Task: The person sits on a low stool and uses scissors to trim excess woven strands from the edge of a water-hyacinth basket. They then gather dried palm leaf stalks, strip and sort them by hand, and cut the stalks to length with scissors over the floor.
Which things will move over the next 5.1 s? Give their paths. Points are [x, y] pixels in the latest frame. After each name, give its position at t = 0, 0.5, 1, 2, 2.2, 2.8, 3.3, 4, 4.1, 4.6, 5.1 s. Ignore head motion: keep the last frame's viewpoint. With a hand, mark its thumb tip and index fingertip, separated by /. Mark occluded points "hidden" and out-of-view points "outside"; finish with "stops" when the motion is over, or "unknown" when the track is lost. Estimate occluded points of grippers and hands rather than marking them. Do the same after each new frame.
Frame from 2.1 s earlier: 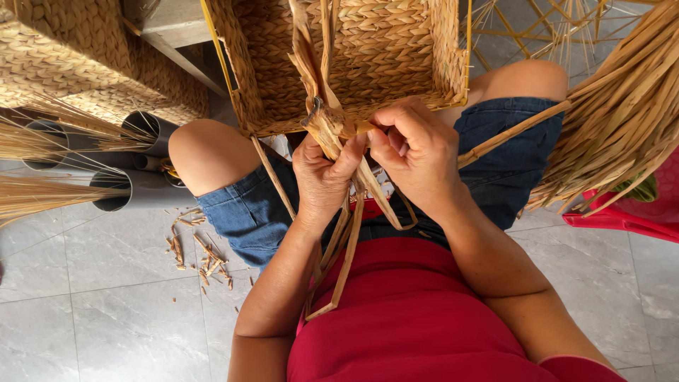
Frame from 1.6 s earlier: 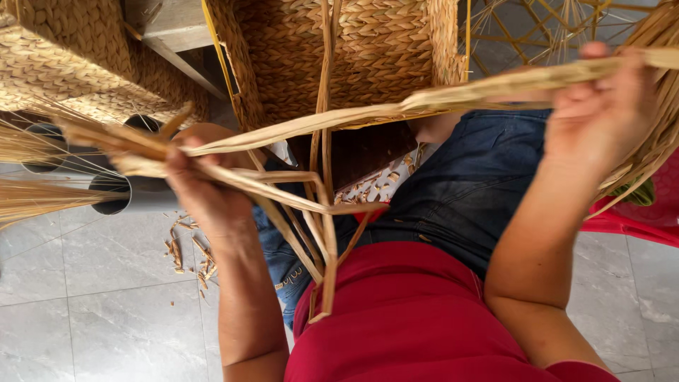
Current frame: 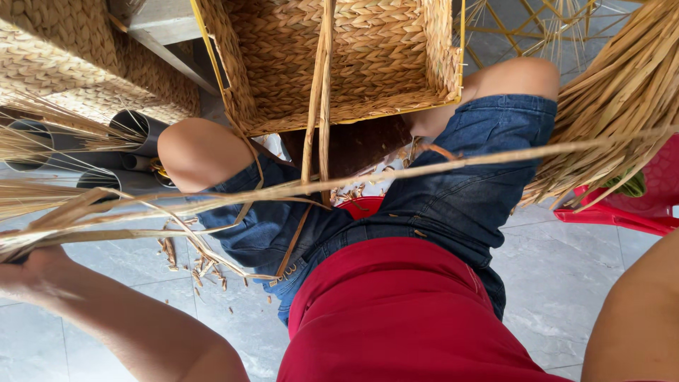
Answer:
bunch of dried stalks: hidden [35, 236] [111, 168] hidden hidden [215, 169] [248, 145] [294, 141] [295, 143] [306, 159] [303, 158]
single dried stalk: [315, 90] [315, 90] [315, 90] [315, 90] [315, 90] [467, 71] [392, 132] [342, 143] [343, 146] [340, 162] [360, 147]

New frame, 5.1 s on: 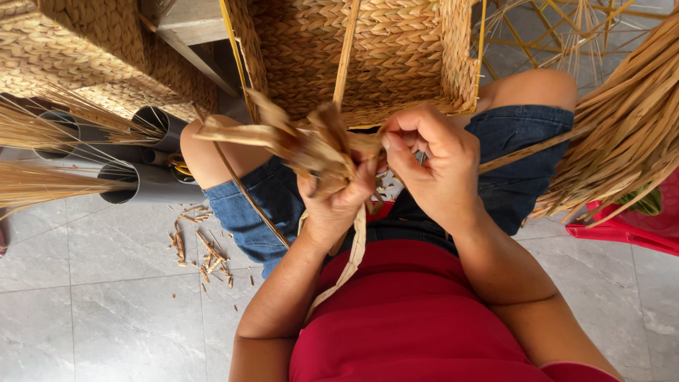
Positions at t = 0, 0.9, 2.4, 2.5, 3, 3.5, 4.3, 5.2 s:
bunch of dried stalks: [318, 154] [326, 162] [230, 144] [285, 139] [133, 240] [192, 171] [271, 129] [288, 134]
single dried stalk: [377, 143] [404, 155] [425, 109] hidden hidden hidden hidden hidden
single dried stalk: [346, 58] [346, 58] [346, 58] [346, 58] [335, 94] [339, 91] [305, 128] [308, 126]
left hand: [377, 160]/[364, 147] [331, 157]/[343, 148] [264, 175]/[262, 141] [303, 156]/[292, 132] [53, 230]/[92, 233] [231, 169]/[211, 157] [322, 140]/[313, 129] [332, 141]/[329, 137]
right hand: [387, 136]/[389, 130] [425, 100]/[416, 94] [434, 119]/[442, 109] [336, 155]/[335, 145] [336, 89]/[326, 92] [373, 110]/[390, 93] [330, 130]/[331, 116] [340, 121]/[343, 116]

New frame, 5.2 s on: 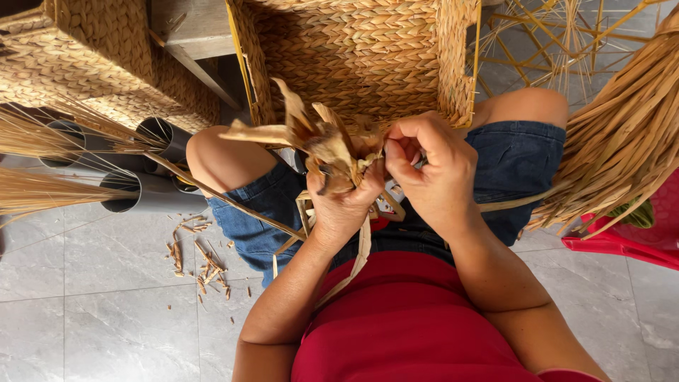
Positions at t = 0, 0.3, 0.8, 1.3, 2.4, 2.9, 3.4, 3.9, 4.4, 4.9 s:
bunch of dried stalks: [331, 154] [323, 142] [310, 153] [283, 167] [53, 302] [341, 118] [389, 133] [387, 125] [392, 132] [365, 127]
single dried stalk: [382, 149] [376, 149] [364, 152] [396, 142] [531, 160] hidden hidden hidden hidden hidden
left hand: [378, 161]/[375, 157] [370, 159]/[366, 150] [350, 163]/[349, 160] [304, 166]/[307, 149] [4, 187]/[1, 167] [365, 103]/[366, 73] [399, 167]/[397, 132] [393, 155]/[398, 127] [414, 153]/[414, 116] [389, 135]/[389, 94]
right hand: [390, 141]/[396, 135] [384, 145]/[389, 138] [362, 160]/[368, 151] [458, 104]/[454, 100] outside/[678, 34] [387, 87]/[370, 78] [405, 82]/[403, 71] [491, 46]/[479, 8] [472, 63]/[447, 40] [491, 46]/[471, 43]

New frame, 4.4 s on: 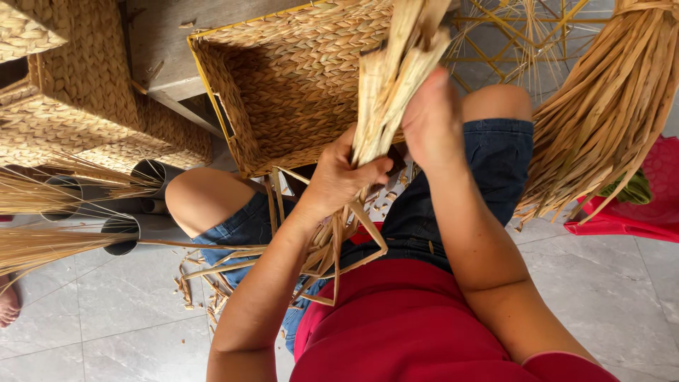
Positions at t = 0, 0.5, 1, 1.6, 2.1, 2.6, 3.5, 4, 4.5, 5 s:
bunch of dried stalks: [366, 149] [342, 146] [335, 136] [262, 126] [324, 78] [233, 91] [210, 140] [237, 119] [314, 122] [250, 68]
left hand: [391, 166]/[387, 130] [365, 151]/[360, 112] [357, 137]/[351, 104] [272, 94]/[270, 83] [322, 28]/[325, 25] [41, 86]/[53, 87] [70, 116]/[78, 120] [80, 134]/[85, 127] [336, 134]/[328, 85] [253, 79]/[279, 90]
right hand: [427, 77]/[402, 59] [443, 59]/[425, 57] [440, 56]/[418, 65] [649, 25]/[631, 31] [323, 86]/[323, 68] [451, 98]/[446, 75] [383, 98]/outside [322, 128]/[323, 118] [348, 108]/[344, 99] [437, 1]/outside

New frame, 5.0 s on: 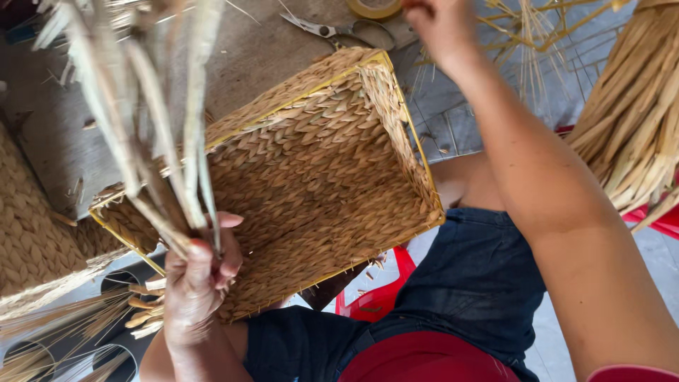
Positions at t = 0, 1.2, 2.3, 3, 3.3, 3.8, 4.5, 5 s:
bunch of dried stalks: [186, 223] [153, 216] [217, 234] [252, 231] [246, 246] [281, 272] [273, 284] [281, 288]
metal scissors: [339, 32] [455, 42] [406, 230] [546, 259] [456, 297] [465, 310] [463, 346] [472, 323]
left hand: [194, 247]/[234, 222] [168, 209]/[198, 196] [248, 237]/[251, 222] [274, 231]/[277, 222] [262, 246]/[271, 234] [307, 269]/[313, 257] [297, 282]/[302, 263] [307, 287]/[312, 267]
right hand: [403, 16]/outside [428, 35]/outside [408, 272]/[380, 211] [524, 289]/[510, 236] [447, 331]/[430, 268] [459, 318]/[438, 287] [456, 358]/[430, 305] [449, 329]/[448, 286]

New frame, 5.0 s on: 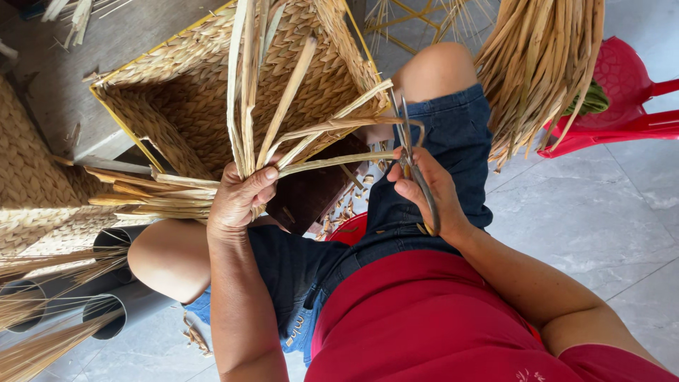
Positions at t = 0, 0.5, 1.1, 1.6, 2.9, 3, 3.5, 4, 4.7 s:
bunch of dried stalks: [251, 175] [258, 178] [270, 184] [273, 183] [278, 194] [279, 192] [287, 198] [277, 193] [281, 193]
metal scissors: [411, 164] [425, 163] [407, 169] [419, 168] [442, 179] [437, 175] [433, 171] [429, 177] [429, 176]
left hand: [274, 173]/[278, 158] [284, 178]/[288, 166] [294, 180]/[304, 169] [290, 176]/[298, 185] [315, 192]/[323, 185] [318, 193]/[321, 191] [324, 200]/[330, 190] [300, 189]/[312, 188] [309, 191]/[307, 204]
right hand: [397, 184]/[395, 156] [403, 190]/[411, 144] [391, 201]/[395, 159] [401, 203]/[408, 152] [422, 209]/[429, 173] [422, 209]/[427, 166] [413, 199]/[420, 169] [416, 207]/[415, 177] [407, 200]/[414, 166]

